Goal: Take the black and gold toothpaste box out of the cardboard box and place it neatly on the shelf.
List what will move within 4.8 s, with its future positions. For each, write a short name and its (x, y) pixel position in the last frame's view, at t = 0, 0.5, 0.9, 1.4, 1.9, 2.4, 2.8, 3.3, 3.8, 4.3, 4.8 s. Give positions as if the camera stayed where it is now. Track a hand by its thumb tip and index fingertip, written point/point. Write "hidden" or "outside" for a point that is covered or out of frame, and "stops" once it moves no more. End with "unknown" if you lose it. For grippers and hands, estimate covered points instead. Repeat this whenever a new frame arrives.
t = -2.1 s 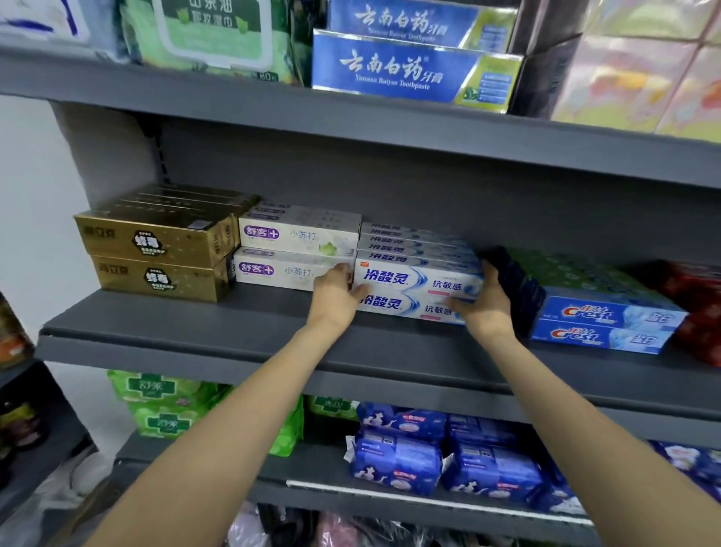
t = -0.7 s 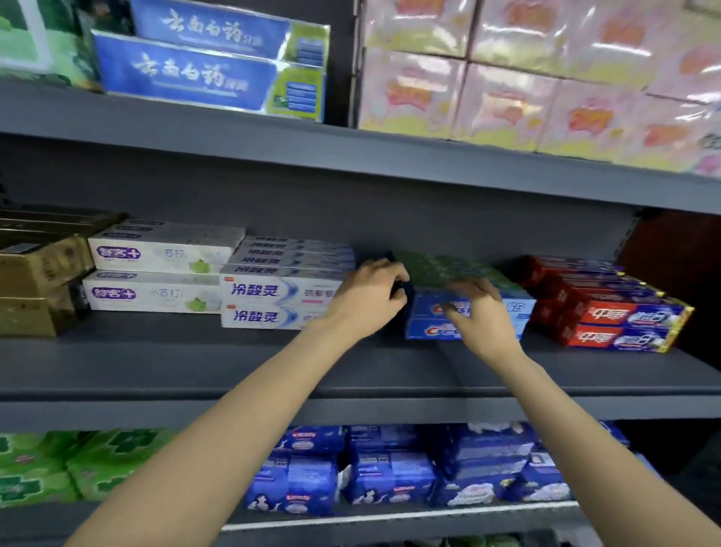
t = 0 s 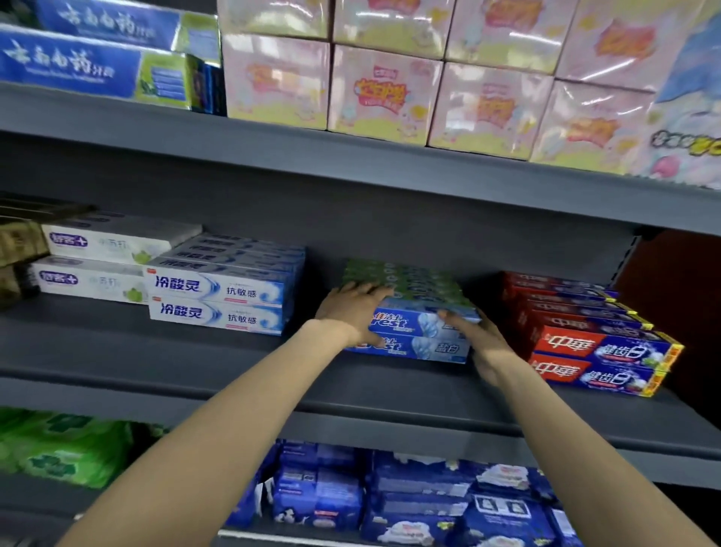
stack of blue Crest toothpaste boxes: (408, 332) (351, 329) (349, 326) (349, 324) (351, 323) (351, 325) (350, 324) (351, 323) (340, 319) (347, 321) (348, 320)
stack of green toothpaste boxes: (402, 283) (402, 283) (407, 289) (396, 286) (367, 281) (367, 282) (361, 279) stops
stack of red and blue toothpaste boxes with yellow ends: (594, 346) (594, 346) (594, 346) (594, 346) (594, 346) (594, 346) (594, 346) (594, 346) (594, 346) (594, 346) (579, 346)
left hand: (386, 343)/(392, 283) (358, 302)/(351, 276) (397, 289)/(385, 264) (391, 286)/(380, 270) (370, 279)/(361, 276) (355, 278)/(348, 279) (340, 340)/(351, 273) (337, 333)/(334, 272) (314, 318)/(318, 275) (378, 314)/(386, 294) (576, 352)/(561, 301)
right hand: (431, 311)/(449, 301) (383, 301)/(408, 292) (436, 285)/(457, 274) (441, 280)/(434, 287) (433, 259)/(390, 282) (393, 282)/(397, 286) (378, 319)/(387, 287) (374, 332)/(388, 296) (358, 335)/(391, 294) (418, 336)/(418, 312) (614, 345)/(635, 317)

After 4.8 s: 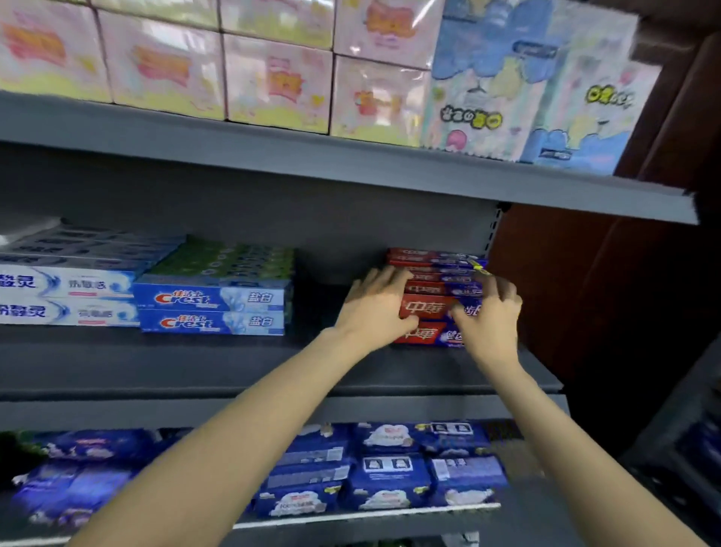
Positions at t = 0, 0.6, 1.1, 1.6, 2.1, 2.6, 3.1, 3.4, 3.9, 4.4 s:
stack of red and blue toothpaste boxes with yellow ends: (442, 310) (441, 308) (430, 302) (435, 301) (400, 301) (347, 301) (343, 303) stops
pair of red and blue toothpaste boxes: (436, 257) (436, 257) (436, 257) (436, 257) (436, 257) (436, 257) (438, 272) (437, 273) (411, 270) (378, 260)
left hand: (417, 314)/(410, 269) (432, 325)/(427, 268) (416, 314)/(413, 264) (422, 316)/(422, 262) (404, 285)/(388, 265) (353, 272)/(331, 265) (367, 255)/(355, 243) (381, 257)/(352, 255) (373, 247)/(357, 250) (373, 255)/(359, 249)
right hand: (455, 305)/(474, 279) (478, 285)/(468, 288) (467, 274)/(466, 275) (472, 272)/(457, 284) (439, 273)/(424, 286) (392, 269)/(376, 283) (436, 271)/(468, 270) (444, 272)/(487, 272) (425, 269)/(457, 270) (408, 271)/(404, 270)

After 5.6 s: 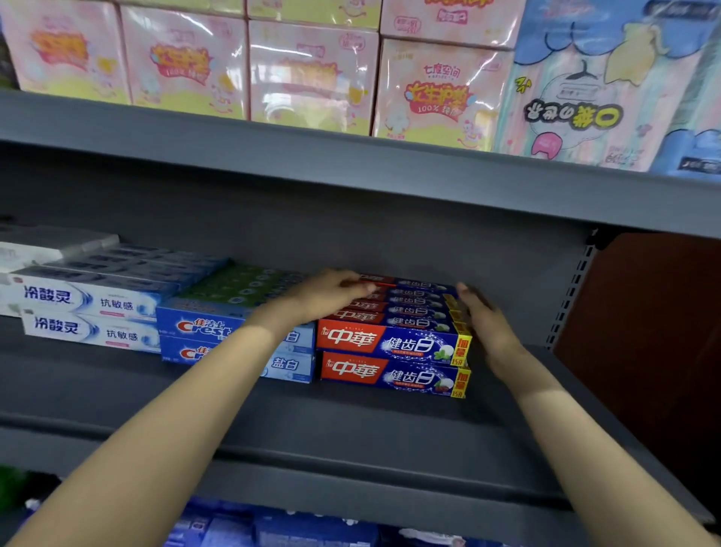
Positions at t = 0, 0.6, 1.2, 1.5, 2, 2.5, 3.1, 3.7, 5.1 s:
stack of red and blue toothpaste boxes with yellow ends: (394, 345) (395, 338) (396, 338) (397, 339) (396, 337) (394, 338) (392, 337) (387, 336) (394, 324)
left hand: (377, 285)/(367, 278) (359, 363)/(363, 288) (321, 297)/(330, 287) (336, 281)/(340, 287) (354, 355)/(347, 283) (352, 353)/(348, 286) (360, 350)/(361, 289) (354, 350)/(344, 294) (83, 495)/(114, 448)
right hand: (453, 284)/(444, 295) (419, 359)/(449, 313) (444, 287)/(423, 309) (447, 287)/(423, 308) (461, 315)/(430, 325) (482, 303)/(431, 323) (461, 305)/(432, 317) (423, 362)/(454, 303) outside/(171, 505)

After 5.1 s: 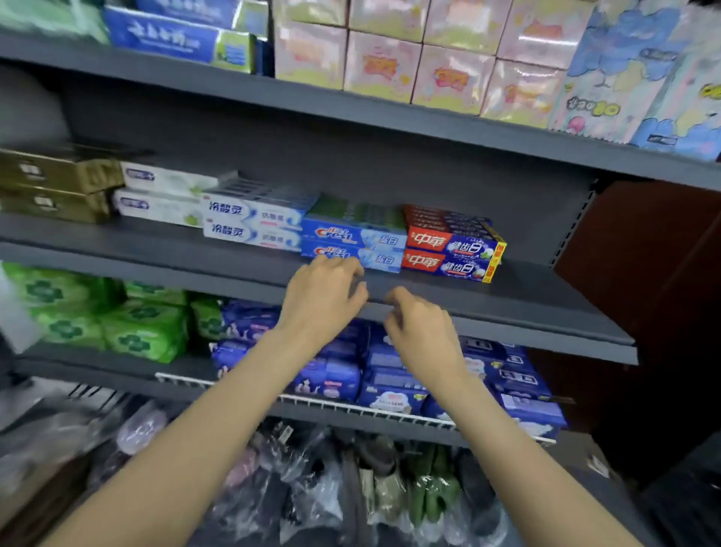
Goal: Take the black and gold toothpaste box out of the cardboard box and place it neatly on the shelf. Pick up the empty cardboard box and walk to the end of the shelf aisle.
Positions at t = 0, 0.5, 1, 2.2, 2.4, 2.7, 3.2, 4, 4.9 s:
left hand: (363, 278)/(360, 267) outside outside outside outside outside unknown
right hand: (393, 309)/(386, 293) outside outside outside outside outside unknown

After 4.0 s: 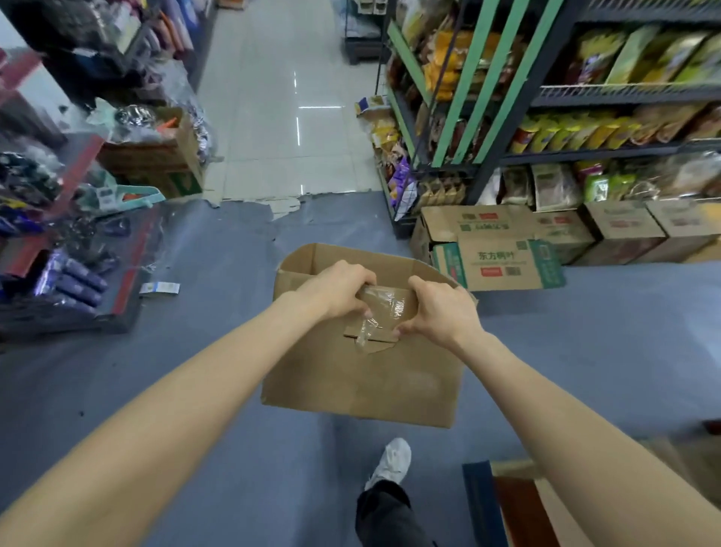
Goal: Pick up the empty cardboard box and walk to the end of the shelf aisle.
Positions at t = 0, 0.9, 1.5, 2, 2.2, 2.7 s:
empty open brown cardboard box: (370, 336) (523, 163) (519, 175) (505, 184) (503, 187) (498, 191)
left hand: (374, 314)/(372, 297) (500, 174)/(507, 172) (479, 179)/(482, 184) (451, 196)/(448, 198) (444, 202)/(445, 201) (428, 215)/(443, 200)
right hand: (391, 331)/(417, 300) (517, 184)/(529, 185) (493, 196)/(491, 197) (457, 208)/(457, 215) (452, 212)/(452, 217) (446, 218)/(445, 223)

